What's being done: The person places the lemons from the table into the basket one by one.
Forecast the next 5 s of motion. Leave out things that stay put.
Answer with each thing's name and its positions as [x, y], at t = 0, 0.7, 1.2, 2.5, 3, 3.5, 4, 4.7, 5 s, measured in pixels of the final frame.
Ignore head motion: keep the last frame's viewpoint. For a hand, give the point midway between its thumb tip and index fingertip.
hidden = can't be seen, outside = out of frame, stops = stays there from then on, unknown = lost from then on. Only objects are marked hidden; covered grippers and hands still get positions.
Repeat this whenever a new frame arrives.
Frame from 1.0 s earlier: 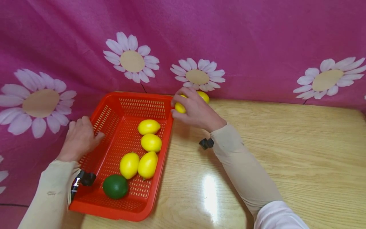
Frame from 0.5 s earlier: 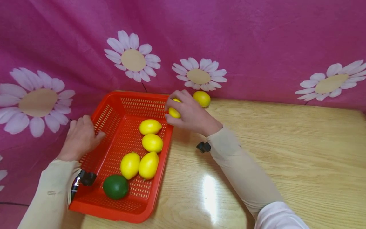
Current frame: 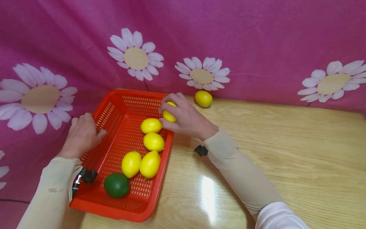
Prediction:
yellow lemon: [170, 112] [161, 115] [158, 120] [157, 128] stops
right hand: [164, 117] [155, 120] [153, 127] [154, 128] [155, 125] [160, 113] [171, 103] [182, 98] [186, 98]

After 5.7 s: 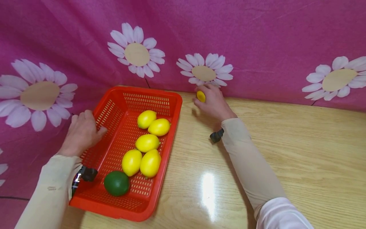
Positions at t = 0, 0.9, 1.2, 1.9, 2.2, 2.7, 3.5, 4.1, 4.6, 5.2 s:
yellow lemon: [204, 96] [206, 97] [206, 99] [205, 102] [204, 104] [201, 100] [194, 94] [188, 97] [173, 106] [159, 119]
right hand: [197, 97] [202, 98] [201, 100] [199, 106] [198, 107] [195, 102] [189, 96] [182, 99] [167, 110] [153, 124]

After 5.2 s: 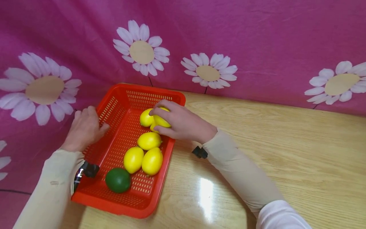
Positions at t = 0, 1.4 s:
yellow lemon: [162, 118] [156, 137]
right hand: [156, 123] [195, 127]

